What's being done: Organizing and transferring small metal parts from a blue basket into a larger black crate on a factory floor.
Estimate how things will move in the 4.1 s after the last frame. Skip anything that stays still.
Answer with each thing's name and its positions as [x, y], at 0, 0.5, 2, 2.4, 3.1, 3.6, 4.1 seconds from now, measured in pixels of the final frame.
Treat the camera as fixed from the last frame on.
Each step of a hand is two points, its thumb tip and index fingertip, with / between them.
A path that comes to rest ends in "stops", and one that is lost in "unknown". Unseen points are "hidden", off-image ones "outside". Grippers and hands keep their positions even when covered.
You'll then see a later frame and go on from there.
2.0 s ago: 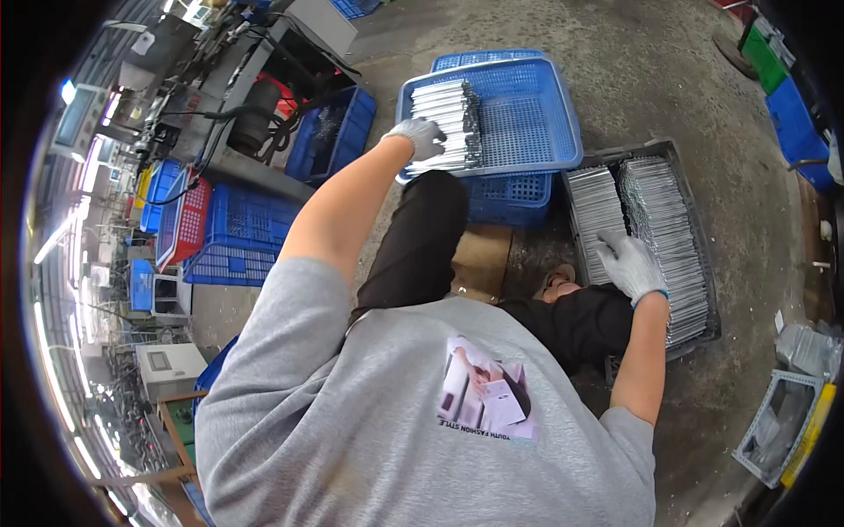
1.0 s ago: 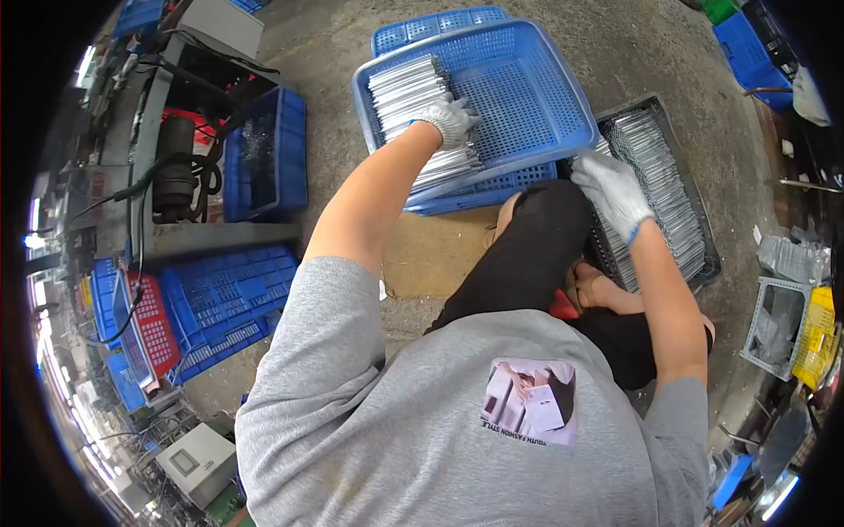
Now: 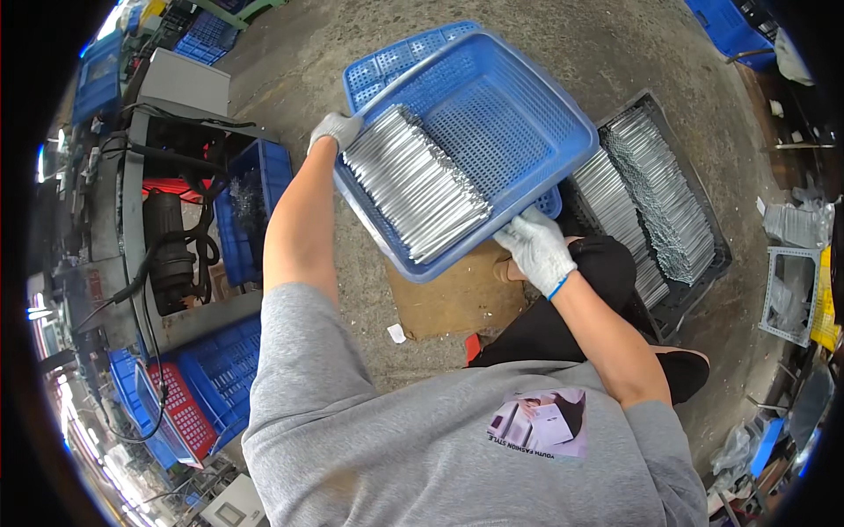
blue perforated plastic basket: [466, 154] [458, 145] [441, 136] stops
bundle of silver metal rods: hidden hidden [423, 192] [442, 188] [593, 159] [662, 210] [631, 262]
left hand: [357, 119]/[345, 127] [361, 190]/[356, 197] [400, 175]/[399, 181] [404, 166]/[417, 174] [574, 113]/[571, 129] [665, 185]/[653, 193] [642, 246]/[617, 243]
right hand: [511, 215]/[502, 200] [547, 144]/[536, 127] [427, 186]/[438, 190] [458, 179]/[451, 183] [631, 154]/[599, 153] [686, 216]/[666, 211] [648, 271]/[636, 268]

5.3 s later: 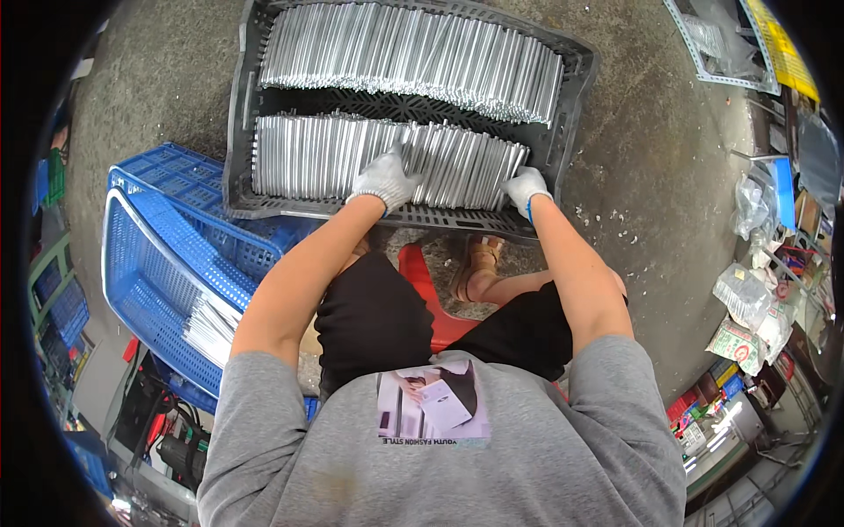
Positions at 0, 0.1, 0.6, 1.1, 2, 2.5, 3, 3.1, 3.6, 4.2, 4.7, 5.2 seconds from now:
left hand: [416, 180]/[392, 157] [411, 178]/[391, 157] [397, 194]/[385, 192] [403, 193]/[388, 195] [396, 190]/[383, 191] [399, 189]/[385, 190] [401, 187]/[385, 188] [401, 187]/[384, 189] [407, 184]/[391, 188] [413, 185]/[402, 186] [267, 255]/[244, 235] [206, 325]/[208, 330]
right hand: [509, 186]/[510, 183] [515, 183]/[517, 183] [494, 125]/[505, 130] [433, 114]/[447, 120] [481, 207]/[459, 200] [495, 207]/[471, 198] [497, 140]/[504, 132] [489, 141]/[496, 131] [427, 123]/[436, 119] [394, 138]/[390, 103] [304, 166]/[307, 115] [217, 293]/[237, 272]

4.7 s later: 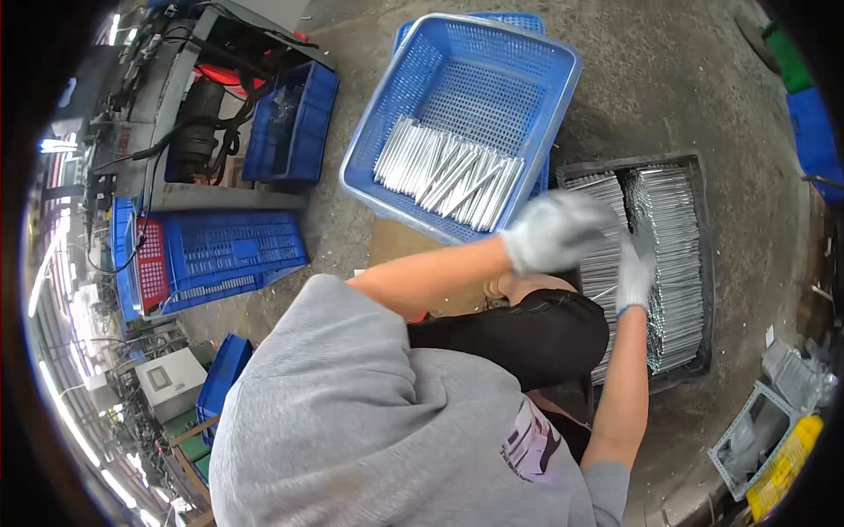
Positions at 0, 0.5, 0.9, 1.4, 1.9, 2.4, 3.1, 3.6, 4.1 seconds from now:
bundle of silver metal rods: hidden [453, 173] [455, 167] [449, 164] [540, 126] [633, 275] [603, 285] stops
left hand: [593, 240]/[612, 224] [421, 142]/[396, 139] [457, 163]/[417, 151] [440, 152]/[445, 164] [510, 110]/[517, 119] [632, 275]/[625, 259] [594, 287]/[598, 243] [585, 282]/[605, 235] [584, 280]/[612, 227]
right hand: [619, 237]/[640, 223] [487, 164]/[492, 176] [465, 163]/[497, 189] [449, 157]/[455, 166] [533, 128]/[530, 121] [640, 286]/[632, 277] [605, 295]/[604, 294] [601, 308]/[611, 320] [587, 313]/[617, 309]

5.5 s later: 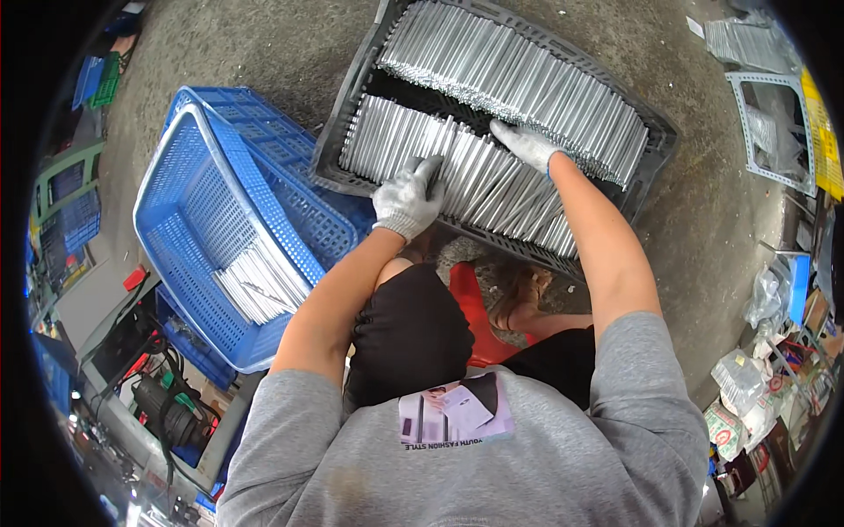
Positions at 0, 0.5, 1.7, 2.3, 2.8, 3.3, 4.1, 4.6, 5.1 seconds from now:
right hand: [481, 119]/[490, 124] [456, 160]/[458, 132] [555, 251]/[544, 243] [579, 181]/[592, 182] [585, 168]/[591, 180] [584, 185]/[593, 182] [561, 173]/[563, 171] [591, 176]/[590, 174] [561, 176]/[560, 166]

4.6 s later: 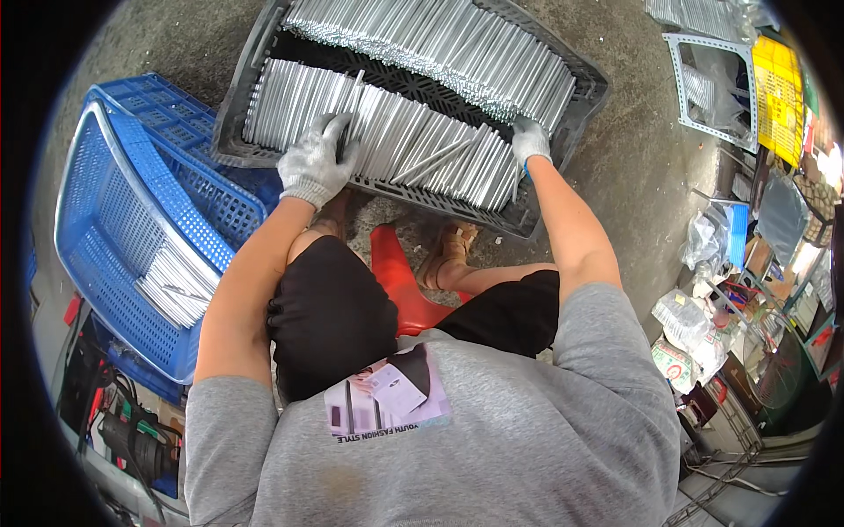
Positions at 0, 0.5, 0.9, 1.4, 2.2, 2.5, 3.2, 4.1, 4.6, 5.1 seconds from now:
left hand: [351, 146]/[344, 120] [350, 146]/[342, 120] [353, 145]/[344, 119] [341, 141]/[343, 115] [489, 298]/[518, 263] [465, 287]/[462, 281] [488, 273]/[483, 268] [500, 273]/[491, 273] [496, 281]/[488, 277] [482, 306]/[466, 302]
right hand: [511, 126]/[509, 125] [479, 128]/[477, 118] [438, 159]/[431, 148] [444, 172]/[441, 166] [448, 169]/[446, 162] [450, 166]/[443, 158] [464, 127]/[467, 120] [444, 121]/[447, 108] [346, 103]/[343, 69] [301, 155]/[281, 132]

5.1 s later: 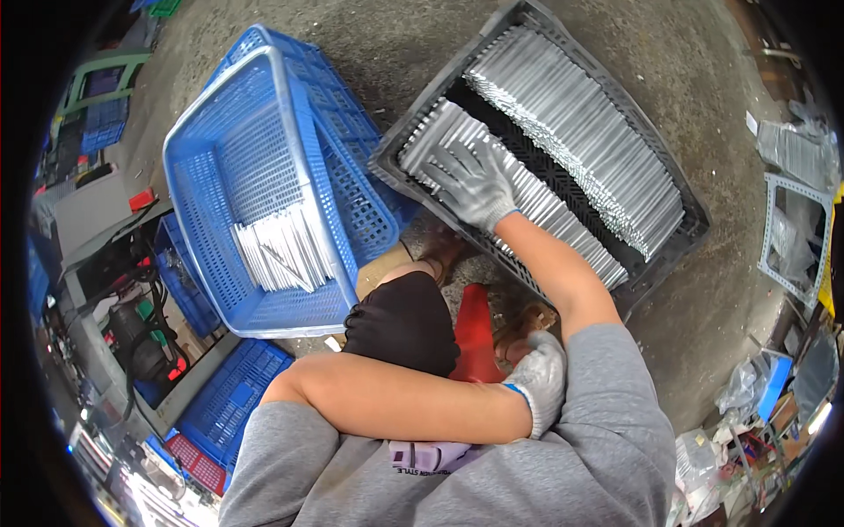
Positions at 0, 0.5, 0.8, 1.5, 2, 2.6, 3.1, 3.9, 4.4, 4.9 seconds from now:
bundle of silver metal rods: [282, 249] [282, 249] [282, 249] [282, 249] [282, 249] [282, 249] [310, 226] [300, 216] [277, 221] [438, 146]
left hand: [548, 388]/[536, 380] [519, 375]/[514, 352] [527, 390]/[531, 372] [546, 373]/[548, 361] [569, 365]/[546, 356] [282, 233]/[235, 209] [302, 232]/[257, 237] [295, 212]/[304, 211] [262, 208]/[283, 204] [437, 122]/[421, 130]
right hand: [441, 196]/[429, 167] [411, 173]/[402, 147] [439, 169]/[423, 145] [531, 262]/[512, 248] [526, 274]/[506, 250] [279, 260]/[290, 181] [310, 237]/[360, 199] [275, 231]/[316, 212] [256, 239]/[284, 208] [433, 159]/[439, 127]

